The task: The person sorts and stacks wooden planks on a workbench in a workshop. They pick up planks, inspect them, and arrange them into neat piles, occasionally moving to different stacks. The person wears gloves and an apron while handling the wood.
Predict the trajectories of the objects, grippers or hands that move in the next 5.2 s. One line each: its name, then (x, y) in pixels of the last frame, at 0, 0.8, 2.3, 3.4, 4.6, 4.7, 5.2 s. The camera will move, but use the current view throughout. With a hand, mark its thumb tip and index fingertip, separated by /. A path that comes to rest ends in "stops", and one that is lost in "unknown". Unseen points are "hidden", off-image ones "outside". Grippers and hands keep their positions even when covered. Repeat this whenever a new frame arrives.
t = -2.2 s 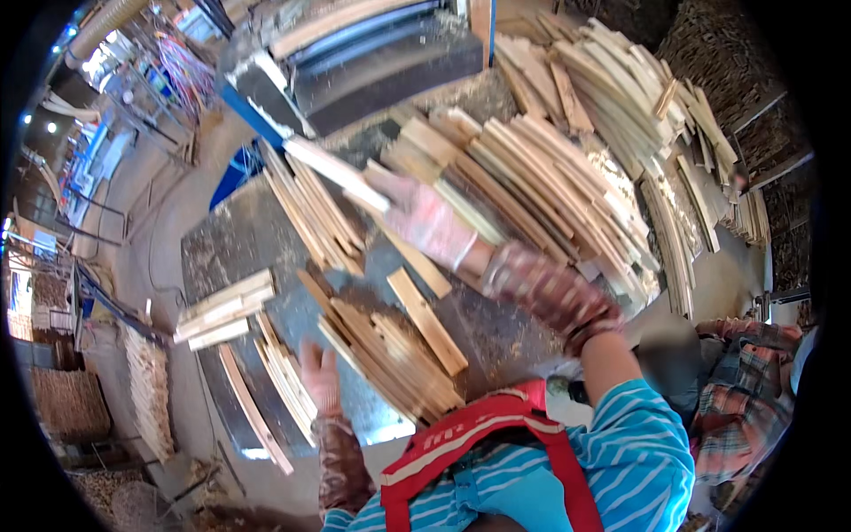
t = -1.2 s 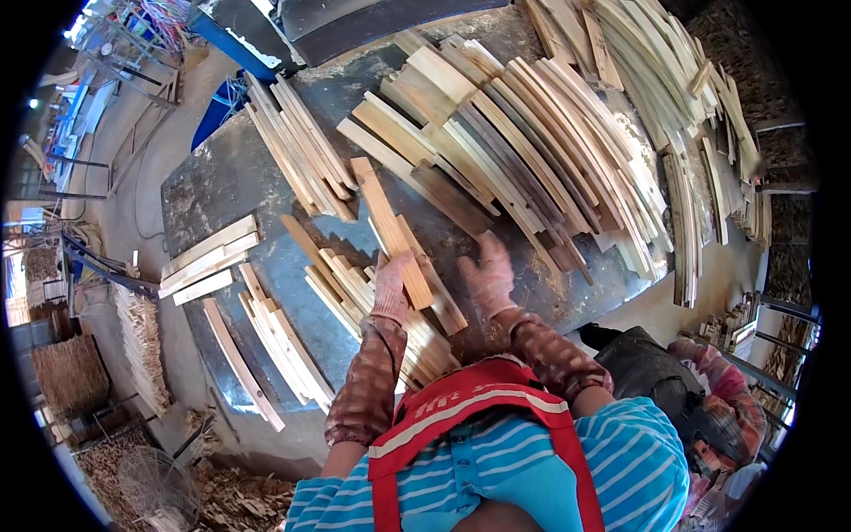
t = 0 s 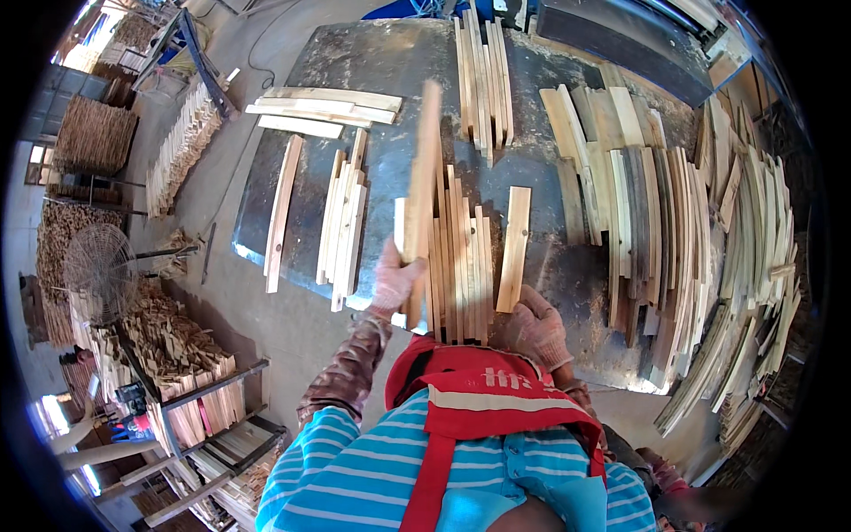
narrow orange-tan plank: (422, 193) (368, 201) (375, 227) stops
short cream plank: hidden hidden (406, 255) (496, 233) (529, 236) stops
left hand: (425, 260)/(412, 236) (362, 265)/(336, 243) (409, 278)/(409, 267) (489, 260)/(491, 246) (525, 255)/(511, 227) (557, 262)/(538, 232) (592, 245)/(560, 227)
right hand: (517, 309)/(521, 292) (551, 269)/(568, 256) (492, 297)/(494, 281) (578, 285)/(597, 260) (631, 296)/(642, 280) (629, 300)/(642, 284) (641, 292)/(632, 289)

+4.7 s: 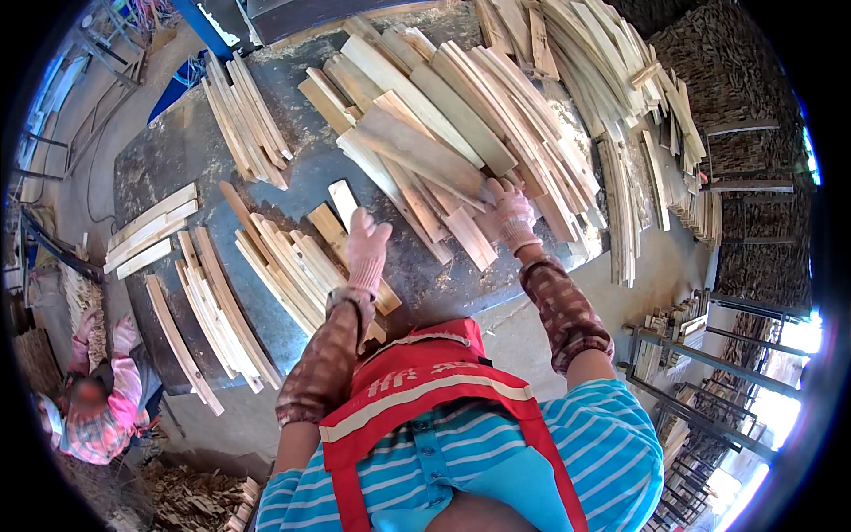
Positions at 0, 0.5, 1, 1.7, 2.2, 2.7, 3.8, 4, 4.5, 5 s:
dark reddish-brown plank: hidden (453, 133) (458, 138) (509, 154) (572, 143) (619, 176) (610, 184) (604, 180) (604, 175) (595, 171)
bunch of tan planks: (422, 157) (423, 167) (425, 162) (408, 186) (549, 162) (605, 184) (598, 188) (593, 188) (593, 180) (584, 179)
left hand: (390, 226)/(361, 211) (415, 186)/(378, 192) (427, 164)/(412, 169) (396, 180)/(396, 167) (563, 182)/(547, 152) (600, 187)/(591, 173) (601, 197)/(585, 179) (599, 201)/(577, 180) (602, 180)/(583, 164) (587, 177)/(572, 175)
right hand: (489, 206)/(492, 182) (492, 191)/(485, 194) (499, 194)/(488, 192) (525, 229)/(519, 220) (555, 209)/(560, 177) (633, 210)/(610, 186) (616, 213)/(606, 197) (617, 206)/(604, 193) (605, 207)/(596, 192) (602, 206)/(593, 193)

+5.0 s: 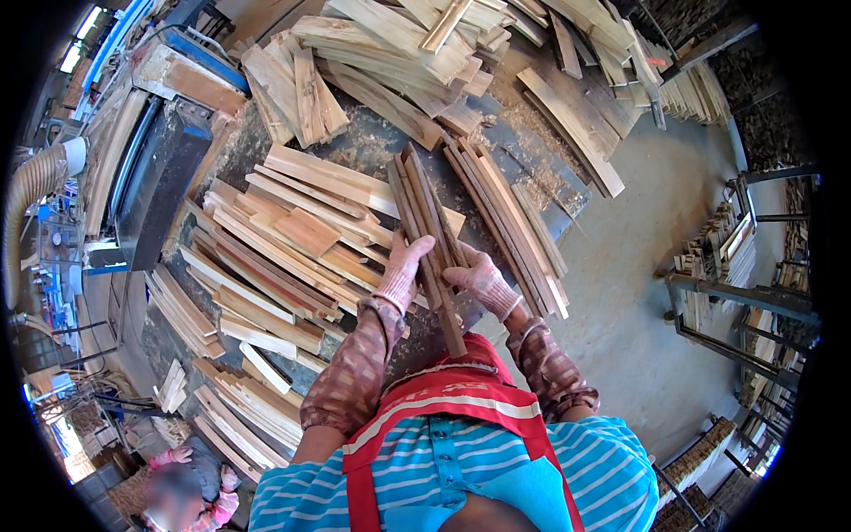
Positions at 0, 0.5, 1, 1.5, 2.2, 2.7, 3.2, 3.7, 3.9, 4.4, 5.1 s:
dark reddish-brown plank: (437, 217) (445, 217) (424, 212) (365, 201) (77, 88) (303, 193) (337, 241) (390, 336) (421, 321) (590, 251) (624, 210)
bunch of tan planks: (422, 241) (418, 244) (408, 240) (368, 243) (237, 230) (286, 257) (320, 309) (377, 347) (399, 342) (551, 275) (570, 217)
left hand: (424, 236)/(420, 232) (408, 243)/(411, 238) (409, 239)/(420, 235) (377, 261)/(387, 251) (228, 247)/(238, 233) (272, 271)/(284, 251) (320, 326)/(317, 294) (385, 370)/(376, 334) (410, 370)/(401, 331) (546, 306)/(531, 269) (571, 250)/(555, 219)
right hand: (444, 273)/(443, 249) (454, 265)/(447, 251) (441, 280)/(437, 245) (399, 278)/(397, 250) (81, 96)/(92, 89) (364, 225)/(352, 206) (403, 326)/(393, 288) (443, 407)/(455, 357) (444, 410)/(458, 355) (576, 349)/(582, 297) (623, 306)/(625, 262)

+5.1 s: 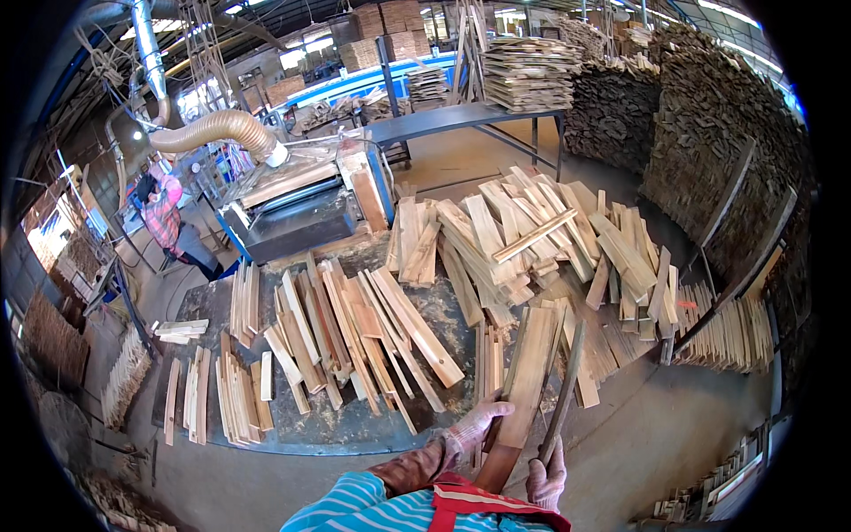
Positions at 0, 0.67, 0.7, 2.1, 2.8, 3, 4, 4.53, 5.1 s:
dark reddish-brown plank: (564, 390) (555, 388) (555, 388) (558, 405) (567, 399) (566, 398) (559, 395) (534, 412) (544, 419)
bunch of tan planks: (524, 388) (507, 388) (507, 389) (499, 397) (497, 392) (498, 392) (491, 391) (479, 400) (446, 402)
left hand: (510, 406)/(516, 391) (494, 403)/(501, 390) (494, 403)/(501, 391) (487, 414)/(498, 405) (485, 412)/(500, 405) (488, 410)/(500, 399) (478, 411)/(490, 403) (467, 406)/(475, 398) (439, 392)/(443, 390)
right hand: (536, 464)/(555, 434) (522, 459)/(563, 435) (521, 460)/(563, 437) (522, 472)/(557, 454) (526, 469)/(562, 447) (526, 470)/(561, 448) (516, 471)/(556, 450) (508, 475)/(544, 454) (512, 474)/(547, 459)

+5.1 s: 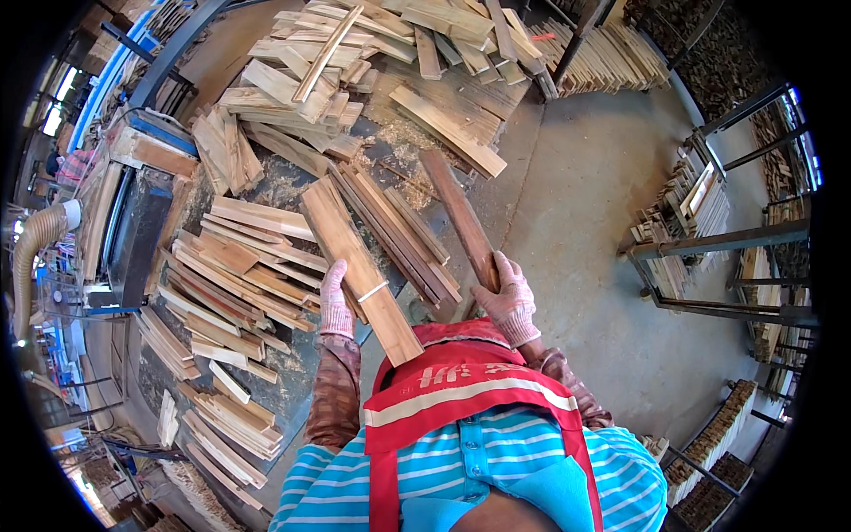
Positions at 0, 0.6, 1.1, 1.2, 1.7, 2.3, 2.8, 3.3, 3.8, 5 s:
dark reddish-brown plank: (461, 217) (420, 166) (421, 171) (424, 175) stops
bunch of tan planks: (358, 266) (337, 264) (356, 245) (358, 245) (368, 249) (367, 254) (366, 253) (375, 261) (370, 249) (373, 250)
long pale plank with knots: hidden hidden hidden hidden (392, 238) (387, 237) (386, 237) (353, 232) (390, 217) (411, 205)
left hand: (341, 264)/(347, 256) (332, 260)/(330, 254) (358, 238)/(342, 239) (358, 233)/(344, 235) (380, 245)/(360, 252) (371, 255)/(355, 257) (373, 254)/(358, 256) (368, 246)/(368, 244) (373, 248)/(357, 250) (367, 245)/(363, 244)
right hand: (476, 290)/(498, 253) (451, 211)/(459, 183) (442, 228)/(447, 206) (437, 243)/(439, 220) (419, 321)/(429, 325) (431, 298)/(429, 311) (440, 293)/(434, 307) (409, 317)/(427, 279) (432, 303)/(454, 267) (450, 262)/(463, 246)

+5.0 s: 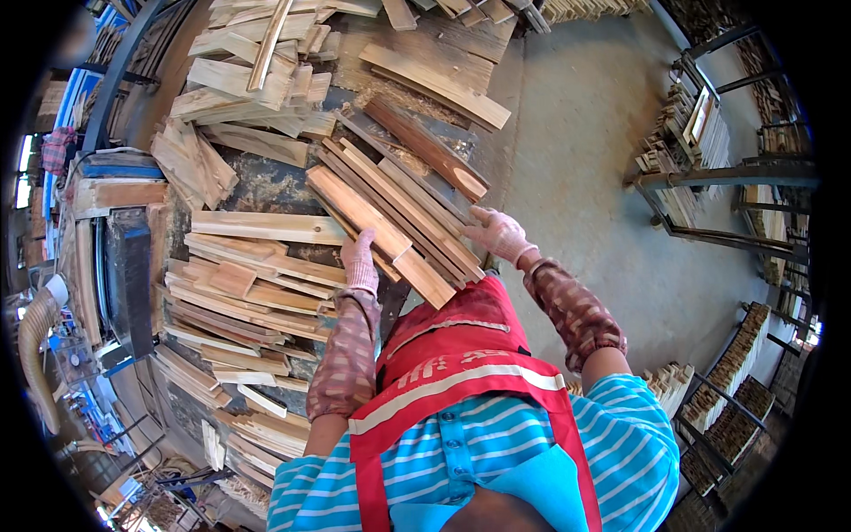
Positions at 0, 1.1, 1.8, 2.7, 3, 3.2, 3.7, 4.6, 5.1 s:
bunch of tan planks: (378, 233) (364, 244) (354, 224) (370, 245) (341, 234) (350, 241) (350, 239) (333, 216) (326, 211)
long pale plank with knots: (410, 176) (420, 158) (339, 216) (400, 170) (415, 184) stops
short greyish-beige plank: (425, 197) (436, 189) (373, 248) (360, 247) (358, 242) (359, 258) (360, 256) (358, 249) (354, 243)
left hand: (370, 230)/(364, 227) (353, 243)/(350, 238) (360, 237)/(360, 231) (346, 248)/(363, 239) (350, 247)/(352, 237) (347, 252)/(348, 237) (346, 250)/(351, 235) (344, 245)/(339, 225) (330, 239)/(332, 217)
right hand: (466, 233)/(475, 211) (477, 211)/(464, 219) (413, 284)/(415, 251) (451, 232)/(452, 205) (371, 288)/(375, 227) (398, 262)/(392, 229) (425, 259)/(401, 241) (376, 297)/(384, 241) (407, 273)/(399, 235)

